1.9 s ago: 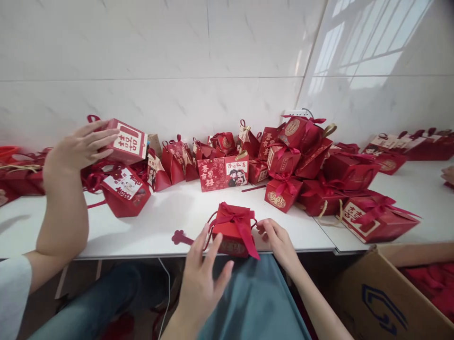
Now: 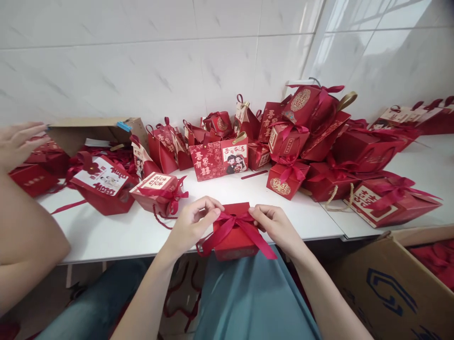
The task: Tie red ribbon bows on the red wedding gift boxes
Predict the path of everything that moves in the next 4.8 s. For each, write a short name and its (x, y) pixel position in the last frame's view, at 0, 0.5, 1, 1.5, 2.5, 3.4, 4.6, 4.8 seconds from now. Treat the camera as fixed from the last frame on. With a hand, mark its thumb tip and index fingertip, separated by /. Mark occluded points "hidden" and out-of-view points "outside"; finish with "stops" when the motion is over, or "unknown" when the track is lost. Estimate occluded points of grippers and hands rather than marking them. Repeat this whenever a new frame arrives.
red gift box with round gold emblem and ribbon bow: (235, 232) (237, 238) (238, 244) (236, 241) (235, 258) (258, 253) (298, 279) (298, 281)
left hand: (220, 209)/(213, 219) (232, 217)/(220, 220) (232, 232)/(229, 234) (226, 230)/(219, 236) (223, 236)/(216, 234) (259, 286)/(262, 298) (255, 250)/(243, 267) (258, 262)/(251, 276)
right hand: (247, 206)/(257, 226) (250, 212)/(259, 232) (252, 216)/(261, 236) (255, 221)/(262, 241) (243, 293)/(243, 225) (254, 279)/(282, 230) (294, 309)/(355, 260) (291, 302)/(345, 254)

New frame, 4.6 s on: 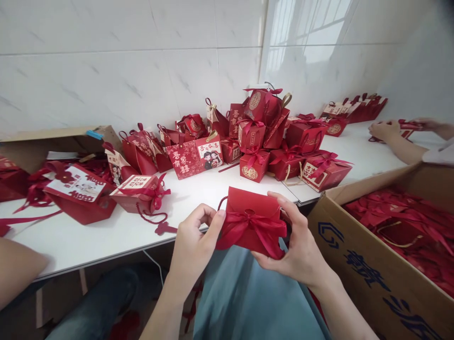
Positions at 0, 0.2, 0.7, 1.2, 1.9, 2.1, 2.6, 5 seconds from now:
red gift box with round gold emblem and ribbon bow: (251, 223) (250, 223) (257, 222) (260, 225) (321, 205) (339, 205) (340, 206) hidden
left hand: (222, 211)/(215, 227) (222, 216)/(219, 227) (272, 254)/(269, 260) (269, 259)/(269, 269) (254, 219)/(252, 198) (235, 213)/(250, 200) (235, 214)/(251, 201) (226, 214)/(224, 196)
right hand: (254, 246)/(277, 198) (252, 244)/(273, 197) (256, 251)/(284, 200) (259, 256)/(288, 202) (375, 213)/(354, 192) (375, 201)/(349, 200) (368, 202)/(338, 205) unknown

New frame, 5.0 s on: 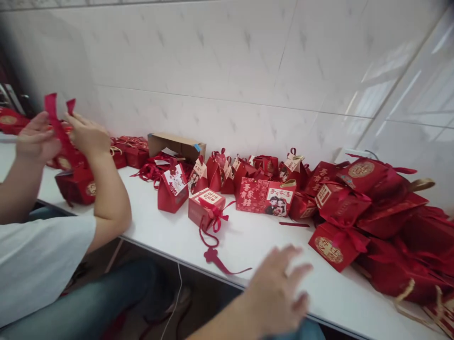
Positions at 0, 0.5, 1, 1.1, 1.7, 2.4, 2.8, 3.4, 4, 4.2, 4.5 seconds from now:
red gift box with cream double-happiness label and ribbon bow: (207, 209) (210, 208) (246, 244) (263, 260) (279, 251) (285, 254) (285, 242) (277, 253) (301, 277) (297, 272) (299, 272)
dark red strap with flower-shaped end: (215, 259) (215, 259) (215, 259) (215, 259) (215, 259) (238, 263) (298, 310) (302, 227) stops
left hand: (303, 294)/(306, 265) (214, 224)/(196, 199) unknown

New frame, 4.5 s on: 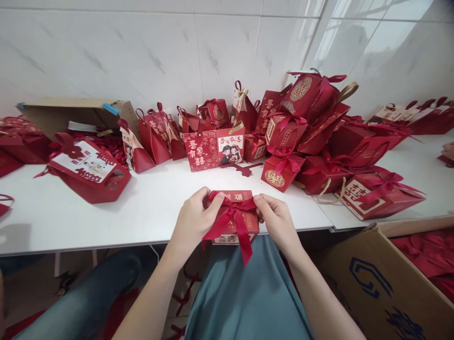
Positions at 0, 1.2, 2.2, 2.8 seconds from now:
red gift box with cream double-happiness label and ribbon bow: (233, 217) (238, 222) (248, 232) (267, 232)
left hand: (222, 193)/(212, 208) (220, 211)/(211, 232) (254, 255)/(259, 267) (260, 257)/(264, 270)
right hand: (254, 194)/(262, 215) (232, 254)/(220, 257) (255, 255)/(275, 206) (274, 255)/(300, 211)

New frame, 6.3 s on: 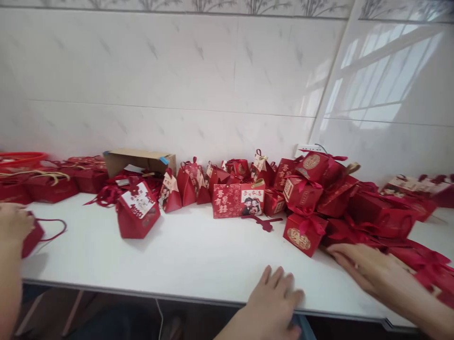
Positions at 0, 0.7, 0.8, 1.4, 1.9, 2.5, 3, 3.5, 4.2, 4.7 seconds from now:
red gift box with white wedding-couple card: (138, 212) (138, 211) (138, 208) (244, 228) (259, 223) (259, 229) (258, 230) (260, 227) (256, 231) (256, 231)
left hand: (302, 328)/(305, 293) (133, 204)/(122, 203) (130, 200)/(126, 202) (237, 217)/(234, 211) (256, 208)/(253, 206) (257, 206)/(256, 208) (255, 205)/(255, 206) (256, 213)/(259, 204) (257, 208)/(264, 206) (255, 211)/(264, 205)

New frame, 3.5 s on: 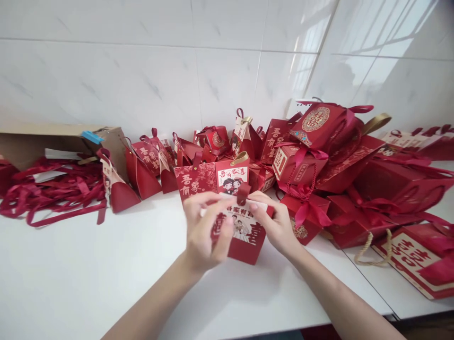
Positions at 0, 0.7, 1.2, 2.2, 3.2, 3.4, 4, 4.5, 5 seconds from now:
red gift box with white wedding-couple card: (240, 231) (235, 238) stops
left hand: (231, 218)/(236, 202) (233, 208)/(244, 204) (231, 211)/(244, 201) (230, 212)/(245, 201) (232, 212)/(245, 202) (232, 211)/(245, 203) (232, 211)/(244, 202) (232, 211)/(241, 203) (232, 210)/(227, 201)
right hand: (248, 204)/(241, 202) (247, 211)/(252, 201) (247, 215)/(239, 212) (244, 211)/(243, 202) (245, 210)/(245, 212) stops

